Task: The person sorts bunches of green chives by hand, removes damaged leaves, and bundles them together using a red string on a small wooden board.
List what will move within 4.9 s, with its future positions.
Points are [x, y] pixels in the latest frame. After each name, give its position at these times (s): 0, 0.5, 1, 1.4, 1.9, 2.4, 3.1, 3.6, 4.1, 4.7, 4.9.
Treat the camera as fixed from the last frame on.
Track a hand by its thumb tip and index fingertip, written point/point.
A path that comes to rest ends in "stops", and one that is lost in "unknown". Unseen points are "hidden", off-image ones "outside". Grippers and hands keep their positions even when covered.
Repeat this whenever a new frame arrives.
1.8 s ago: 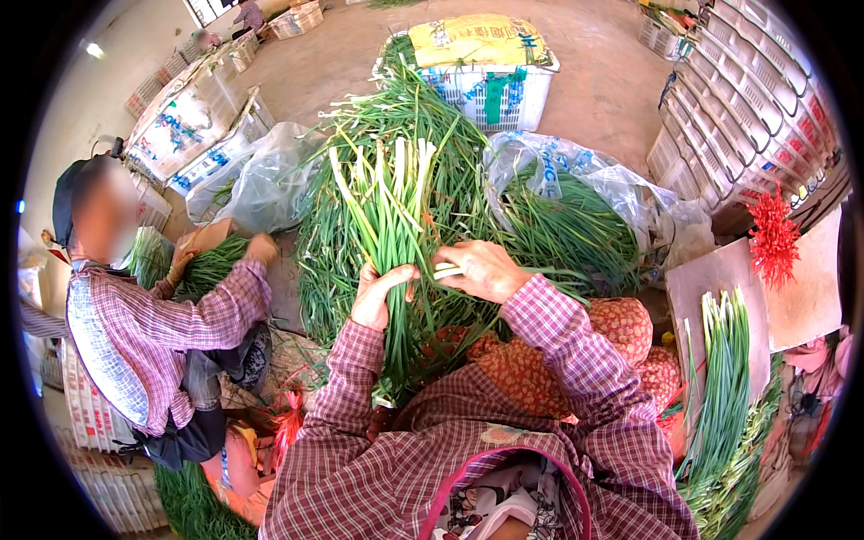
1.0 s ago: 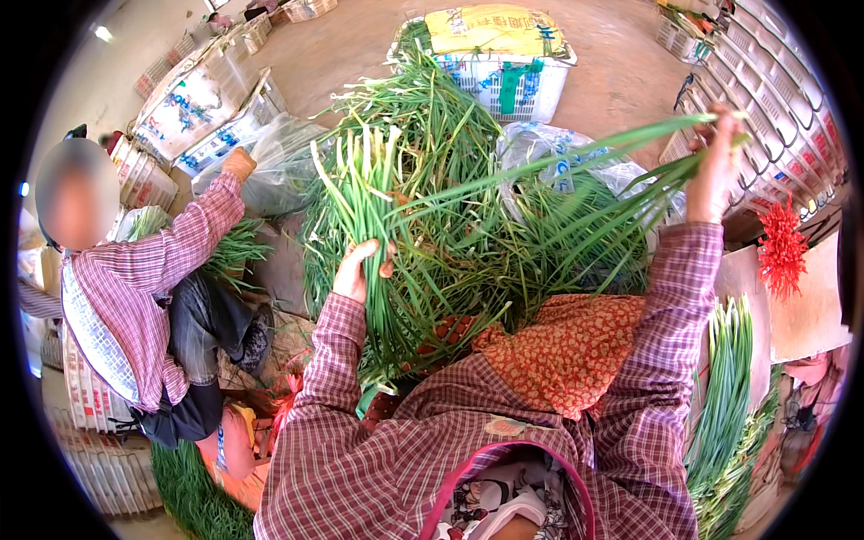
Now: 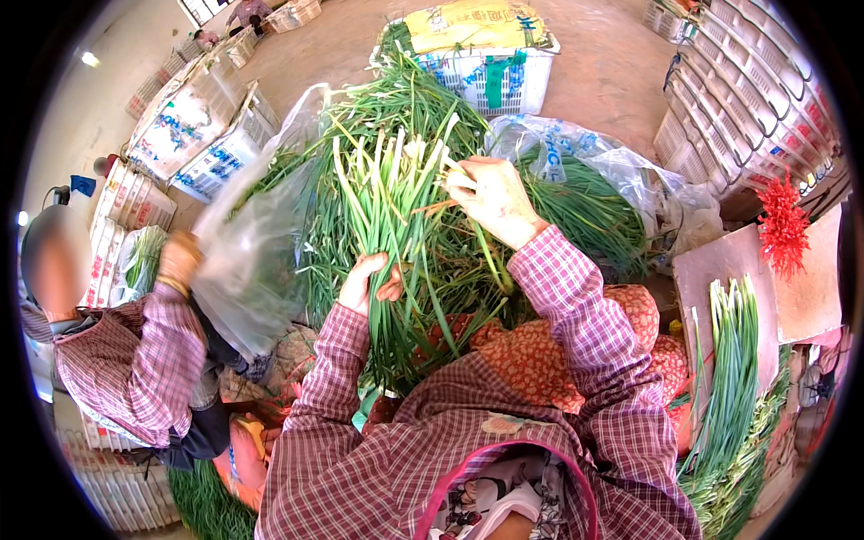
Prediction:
bunch of green chives: [385, 227] [328, 247] [376, 234] [350, 241] [378, 235] [381, 235] [367, 242] [351, 244] [370, 237] stops
neat bundle of green chives: [493, 256] [552, 204] [476, 243] [596, 158] [551, 200] [540, 199] [550, 207] [610, 185] [498, 258] [543, 259] [537, 244]
left hand: [379, 255]/[393, 272] [332, 270]/[345, 281] [385, 266]/[387, 256] [361, 260]/[364, 252] [392, 267]/[388, 254] [397, 265]/[396, 260] [383, 276]/[376, 272] [361, 270]/[366, 271] [376, 269]/[378, 275] [371, 260]/[375, 266] [377, 263]/[380, 272]
right hand: [450, 186]/[454, 180] [544, 136]/[548, 131] [407, 172]/[416, 171] [668, 70]/[650, 63] [424, 187]/[411, 164] [422, 192]/[429, 169] [451, 162]/[467, 163] [649, 86]/[639, 86] [428, 195]/[434, 190] [448, 263]/[460, 257] [448, 202]/[458, 198]

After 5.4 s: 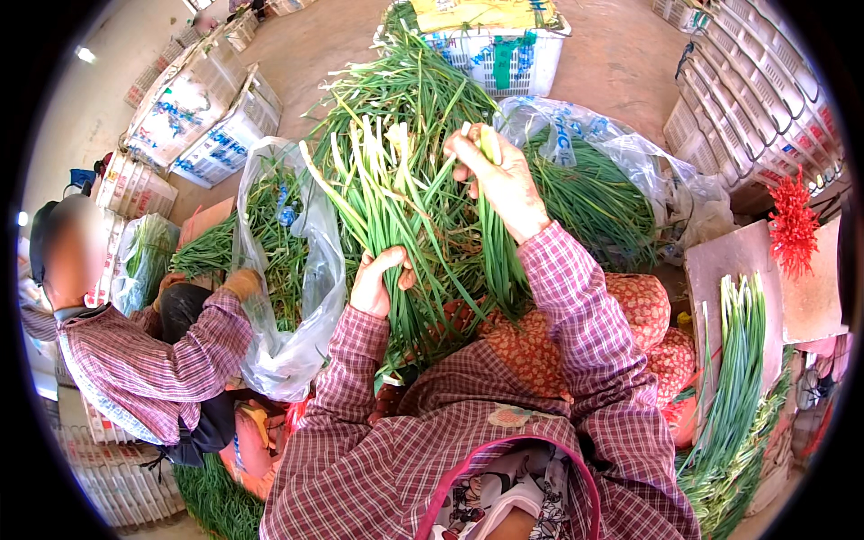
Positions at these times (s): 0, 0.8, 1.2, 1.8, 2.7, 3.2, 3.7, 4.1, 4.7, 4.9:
bunch of green chives: [385, 219] [387, 222] [393, 227] [401, 223] [412, 218] [392, 235] [406, 229] [399, 226] [401, 228] [412, 227]
neat bundle of green chives: [497, 236] [529, 206] [563, 191] [563, 191] [558, 180] [609, 168] [512, 233] [534, 211] [600, 177] [531, 211]
left hand: [396, 249]/[403, 257] [404, 253]/[410, 244] [415, 255]/[418, 246] [411, 245]/[417, 237] [427, 247]/[430, 240] [408, 265]/[415, 260] [424, 257]/[426, 250] [412, 247]/[420, 245] [414, 246]/[424, 240] [427, 250]/[436, 246]
right hand: [457, 140]/[456, 148] [522, 101]/[520, 108] [555, 90]/[553, 90] [568, 89]/[564, 94] [443, 173]/[454, 159] [555, 110]/[577, 103] [458, 158]/[459, 152] [535, 115]/[532, 119] [614, 90]/[610, 87] [483, 148]/[490, 139]

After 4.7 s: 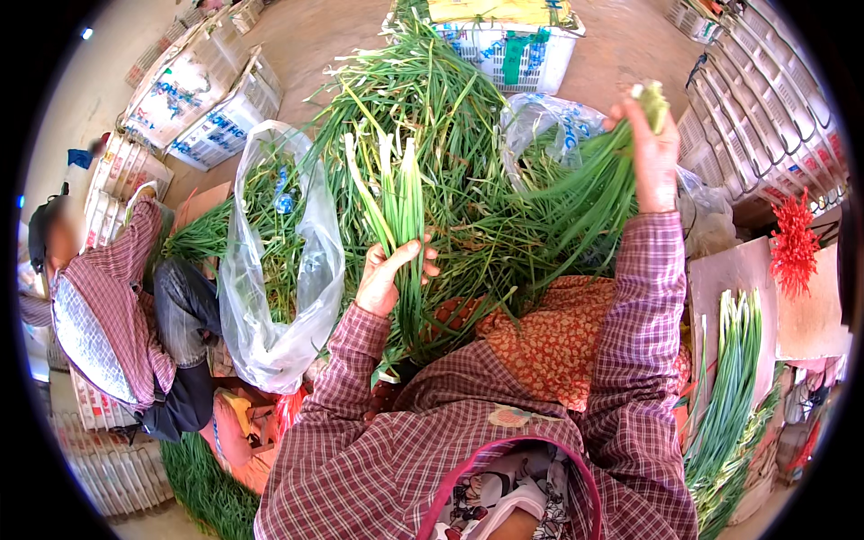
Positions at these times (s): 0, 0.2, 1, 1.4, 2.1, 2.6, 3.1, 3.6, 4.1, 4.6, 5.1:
bunch of green chives: [402, 223] [413, 222] [408, 219] [434, 225] [428, 222] [383, 227] [397, 207] [435, 208] [426, 204] [449, 195] [406, 205]
neat bundle of green chives: [607, 182] [537, 213] [605, 185] [509, 246] [506, 249] [534, 238] [564, 211] [513, 238] [514, 232] [508, 228] [563, 204]
left hand: [415, 242]/[425, 236] [428, 247]/[436, 242] [422, 220]/[426, 218] [442, 219]/[445, 212] [446, 216]/[447, 207] [416, 215]/[417, 210] [426, 200]/[426, 201] [454, 199]/[457, 189] [434, 175]/[441, 176] [487, 201]/[479, 196] [445, 205]/[441, 206]
right hand: [627, 96]/[623, 93] [492, 146]/[498, 136] [502, 156]/[515, 145] [461, 180]/[458, 177] [461, 191]/[453, 187] [501, 183]/[497, 184] [550, 131]/[547, 126] [459, 171]/[462, 171] [473, 157]/[471, 157] [482, 144]/[480, 147] [565, 117]/[564, 113]

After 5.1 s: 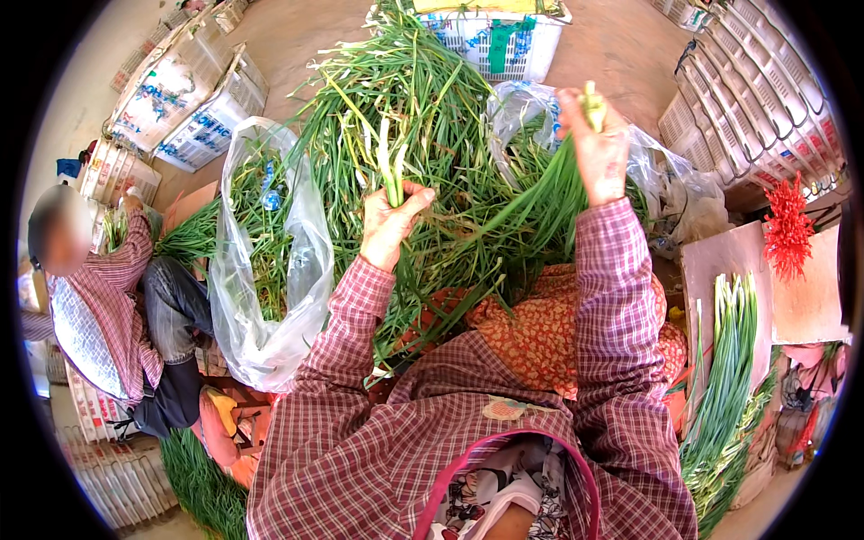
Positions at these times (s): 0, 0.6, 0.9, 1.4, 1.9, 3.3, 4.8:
bunch of green chives: [396, 193] [446, 203] [448, 215] hidden hidden hidden hidden
neat bundle of green chives: [556, 189] [505, 211] [512, 207] [605, 139] [586, 169] [576, 202] [531, 179]
left hand: [435, 192]/[431, 193] [454, 179]/[455, 171] [470, 182]/[469, 179] [394, 257]/[401, 212] [472, 146]/[472, 124] [428, 119]/[427, 114] [492, 135]/[498, 125]
right hand: [557, 101]/[556, 97] [483, 134]/[479, 133] [480, 127]/[476, 125] [644, 37]/[633, 37] [619, 76]/[601, 69] [555, 118]/[550, 113] [511, 81]/[505, 81]

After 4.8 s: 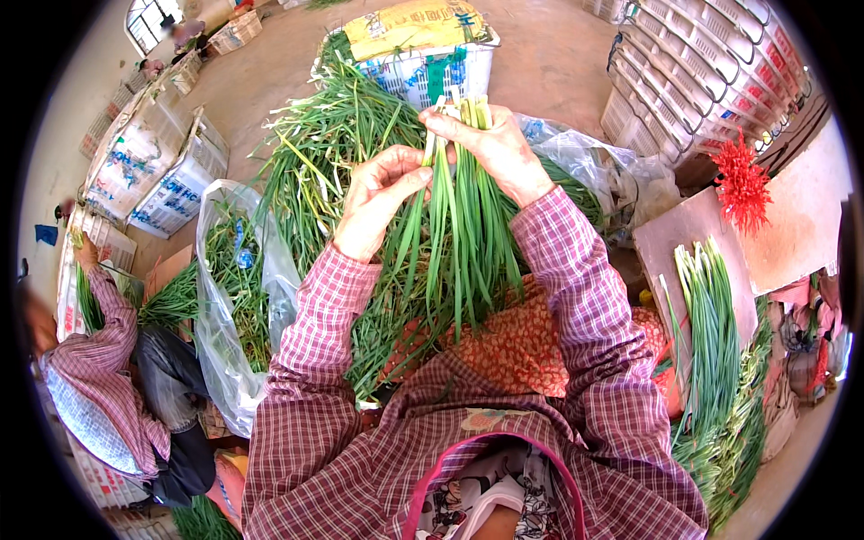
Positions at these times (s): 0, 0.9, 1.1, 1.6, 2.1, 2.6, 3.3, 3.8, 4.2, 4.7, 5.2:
neat bundle of green chives: [466, 202] [433, 212] [438, 217] [424, 234] [353, 215] [411, 218] [418, 218] [410, 173] [469, 163] [486, 170] [732, 250]
withered brown chive leaf: hidden hidden hidden [444, 208] [537, 178] hidden hidden hidden hidden hidden hidden
left hand: [424, 170]/[430, 160] [451, 227]/[452, 191] [449, 231]/[458, 206] [407, 233]/[438, 207] [357, 205]/[364, 178] [431, 244]/[435, 207] [432, 246]/[438, 220] [416, 153]/[401, 127] [403, 147]/[424, 127] [345, 118]/[410, 111] [424, 113]/[449, 113]
right hand: [431, 120]/[429, 119] [452, 146]/[455, 124] [444, 173]/[448, 161] [483, 167]/[472, 169] [572, 109]/[569, 104] [412, 157]/[423, 102] [459, 132]/[467, 119] [417, 224]/[440, 133] [472, 202]/[451, 179] [497, 226]/[470, 208] [716, 315]/[740, 272]

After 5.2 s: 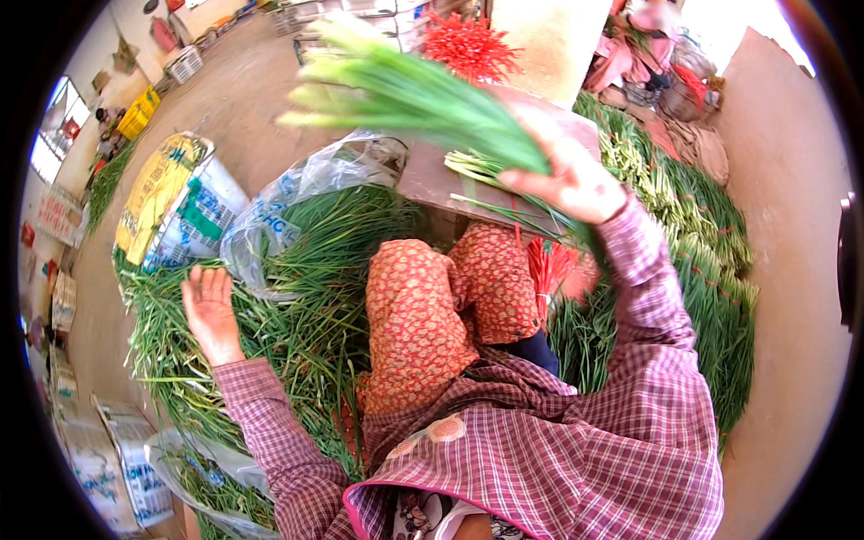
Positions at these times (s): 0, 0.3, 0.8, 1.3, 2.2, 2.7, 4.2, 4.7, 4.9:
neat bundle of green chives: [466, 119] [558, 137] [535, 161] [538, 161] [529, 162] stops
left hand: [180, 286]/[194, 267] [334, 203]/[336, 191] [466, 231]/[466, 212] [469, 215]/[467, 209] [478, 188]/[481, 183] [483, 188]/[481, 182] [461, 155]/[458, 154] [466, 158]/[461, 160] [430, 139]/[429, 139]
right hand: [504, 184]/[490, 127] [584, 159]/[585, 129] [561, 196]/[561, 155] [498, 231]/[498, 206] [519, 156]/[519, 138] [514, 176]/[510, 156] [512, 169]/[513, 153] stops

